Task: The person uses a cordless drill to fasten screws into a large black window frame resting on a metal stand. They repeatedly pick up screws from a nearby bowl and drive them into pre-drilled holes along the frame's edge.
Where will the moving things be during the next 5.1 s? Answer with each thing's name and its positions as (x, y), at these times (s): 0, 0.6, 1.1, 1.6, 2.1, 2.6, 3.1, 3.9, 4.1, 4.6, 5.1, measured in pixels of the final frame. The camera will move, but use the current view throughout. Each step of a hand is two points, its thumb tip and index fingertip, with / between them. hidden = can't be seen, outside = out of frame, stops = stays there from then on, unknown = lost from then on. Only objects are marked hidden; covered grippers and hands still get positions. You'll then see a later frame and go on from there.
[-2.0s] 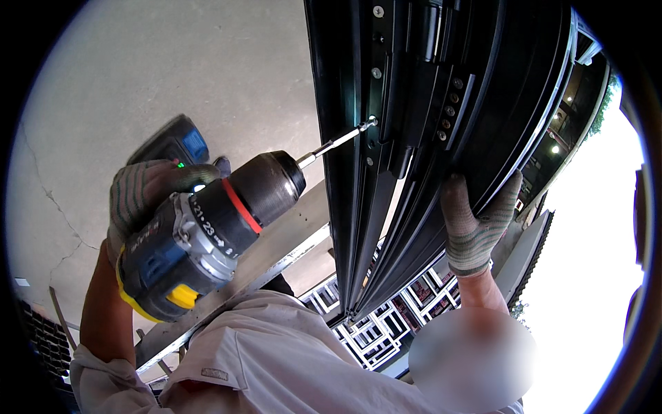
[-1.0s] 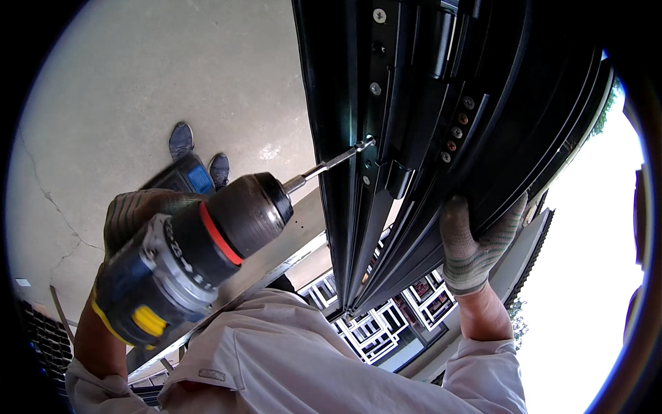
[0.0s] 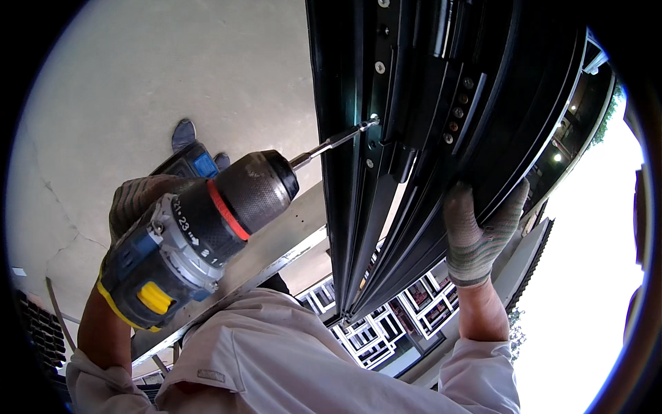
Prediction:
blue and yellow cordless drill: (186, 238) (203, 259) (206, 263) (209, 266) (210, 271) (207, 267) (156, 258) (238, 386) (265, 393) (291, 370) (343, 356)
left hand: (208, 242)/(199, 197) (211, 246)/(201, 205) (224, 255)/(220, 207) (201, 237)/(207, 188) (209, 241)/(204, 203) (219, 247)/(211, 218) (154, 243)/(150, 217) (243, 377)/(249, 370) (265, 380)/(282, 378) (288, 363)/(301, 359) (327, 355)/(331, 351)
right hand: (455, 186)/(501, 154) (460, 186)/(507, 154) (456, 185)/(509, 158) (458, 187)/(507, 156) (455, 192)/(517, 156) (461, 190)/(514, 155) (446, 176)/(487, 157) (347, 362)/(331, 360) (343, 358)/(327, 362) (354, 354)/(340, 357) (345, 362)/(346, 358)

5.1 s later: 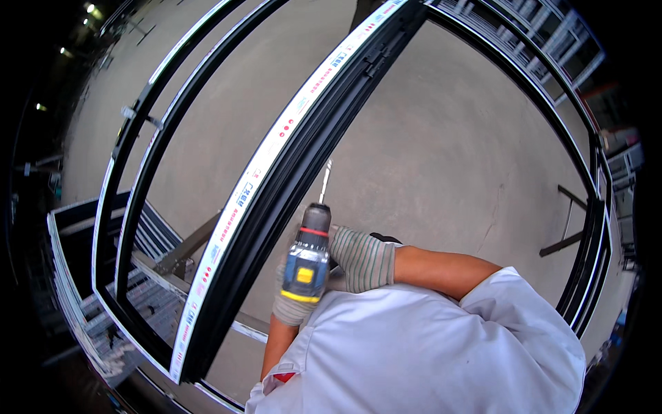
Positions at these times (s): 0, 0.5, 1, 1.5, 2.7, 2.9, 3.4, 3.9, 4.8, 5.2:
blue and yellow cordless drill: (308, 259) (349, 207) (401, 177) (433, 138) (405, 143) (404, 147) (410, 138) (418, 130) (417, 131) (419, 126)
left hand: (327, 269)/(323, 258) (348, 238)/(347, 204) (357, 109)/(365, 130) (370, 75)/(378, 90) (356, 55)/(346, 46) (354, 52)/(346, 47) (353, 51)/(340, 43) (349, 50)/(335, 42) (347, 51)/(339, 48) (359, 52)/(349, 45)
right hand: (319, 250)/(314, 245) (353, 190)/(343, 198) (405, 187)/(395, 177) (440, 142)/(429, 137) (403, 151)/(399, 139) (401, 155)/(396, 141) (407, 146)/(404, 131) (417, 135)/(409, 120) (416, 135)/(408, 125) (420, 129)/(412, 121)

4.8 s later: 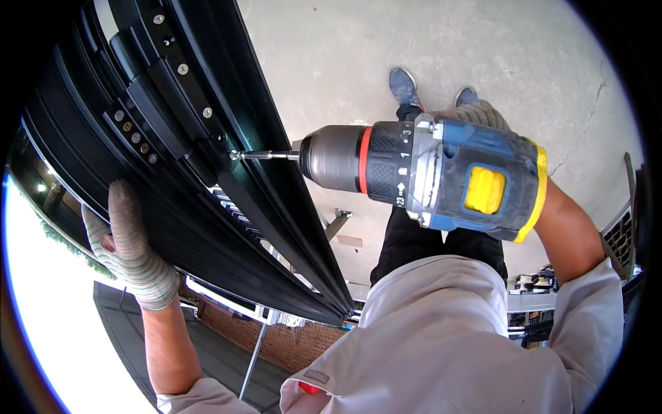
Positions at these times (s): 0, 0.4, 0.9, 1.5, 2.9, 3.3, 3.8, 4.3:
blue and yellow cordless drill: (434, 173) (433, 192) (419, 181) (430, 131) (449, 173) (458, 175) (466, 177) (448, 167)
left hand: (116, 211)/(109, 186) (115, 210)/(99, 185) (115, 208)/(101, 187) (113, 211)/(97, 193) (117, 228)/(96, 206) (117, 225)/(102, 198) (124, 217)/(90, 199) (123, 218)/(89, 195)
right hand: (433, 210)/(401, 156) (436, 222)/(404, 175) (438, 233)/(390, 170) (444, 175)/(413, 112) (441, 144)/(419, 108) (470, 101)/(444, 72) (466, 118)/(452, 98) (455, 123)/(431, 102)

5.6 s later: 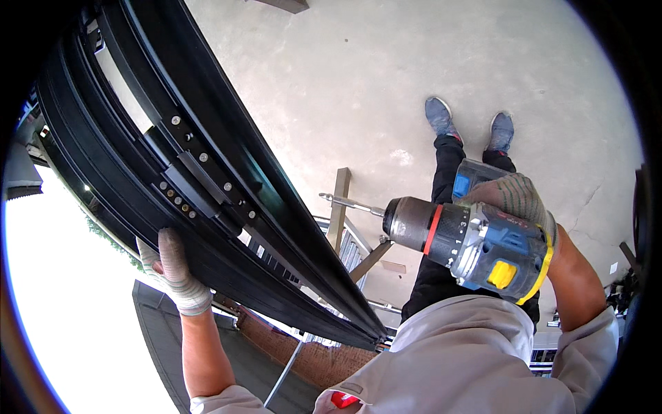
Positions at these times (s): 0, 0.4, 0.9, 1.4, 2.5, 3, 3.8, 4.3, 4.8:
blue and yellow cordless drill: (474, 243) (475, 259) (461, 317) (458, 310) hidden hidden hidden hidden hidden
round metal bowl: hidden hidden hidden hidden hidden hidden hidden (115, 8) (150, 9)
left hand: (164, 234)/(159, 210) (172, 207)/(161, 192) (226, 184)/(205, 174) (246, 212)/(222, 200) unknown
right hand: (470, 249)/(458, 217) (470, 275)/(466, 235) (465, 331)/(444, 291) (479, 333)/(445, 278) unknown

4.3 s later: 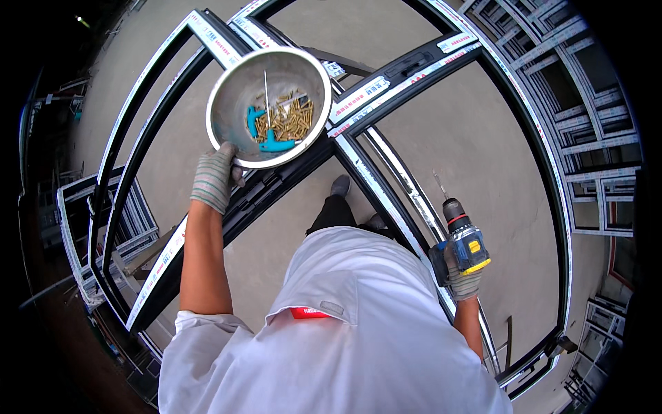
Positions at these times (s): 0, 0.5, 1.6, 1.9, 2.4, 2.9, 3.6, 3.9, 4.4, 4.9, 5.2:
blue and yellow cordless drill: (464, 240) (431, 231) (418, 233) (428, 239) (432, 244) (436, 241) stops
round metal bowl: (269, 108) (265, 119) (251, 115) stops
handful of brass screws: (291, 120) (283, 136) (278, 131) (278, 131) (278, 131) (278, 131) (284, 118) (281, 121) (295, 123) (300, 113) (290, 118)
left hand: (236, 144)/(239, 153) (225, 143)/(231, 148) (263, 143)/(255, 117) (270, 144)/(257, 110) (267, 148)/(261, 105) (267, 148)/(267, 112) (264, 128)/(273, 109) (265, 131)/(275, 107) (275, 130)/(283, 109) (290, 109)/(291, 99) (291, 102)/(292, 103)
right hand: (445, 246)/(451, 245) (410, 239)/(417, 231) (398, 241)/(402, 235) (406, 247)/(409, 238) (412, 252)/(415, 245) (415, 250)/(418, 244) (420, 254)/(423, 243) stops

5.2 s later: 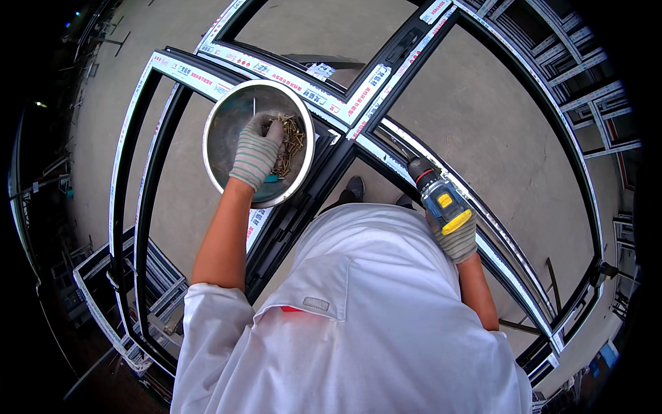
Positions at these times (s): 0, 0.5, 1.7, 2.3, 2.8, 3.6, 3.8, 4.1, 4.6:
blue and yellow cordless drill: (440, 197) (444, 194) (441, 192) (436, 197) (443, 213) (449, 305) (445, 319) (431, 329) (390, 333)
handful of brass screws: (283, 136) (286, 137) (277, 125) (265, 129) (245, 133) (347, 275) (348, 288) (341, 297) (305, 303)
single brass screw: hidden hidden hidden hidden hidden (359, 267) (361, 287) (350, 298) (307, 274)
left hand: (280, 123)/(281, 123) (280, 122)/(281, 119) (266, 112)/(281, 109) (253, 113)/(270, 110) (230, 117)/(247, 113) (347, 269)/(366, 266) (350, 288)/(367, 284) (340, 300)/(357, 297) (298, 304)/(312, 299)
right hand: (430, 211)/(430, 201) (430, 211)/(433, 199) (429, 211)/(430, 193) (426, 211)/(426, 195) (423, 223)/(426, 218) (432, 312)/(440, 290) (430, 326)/(438, 307) (417, 335)/(423, 319) (375, 336)/(376, 324)

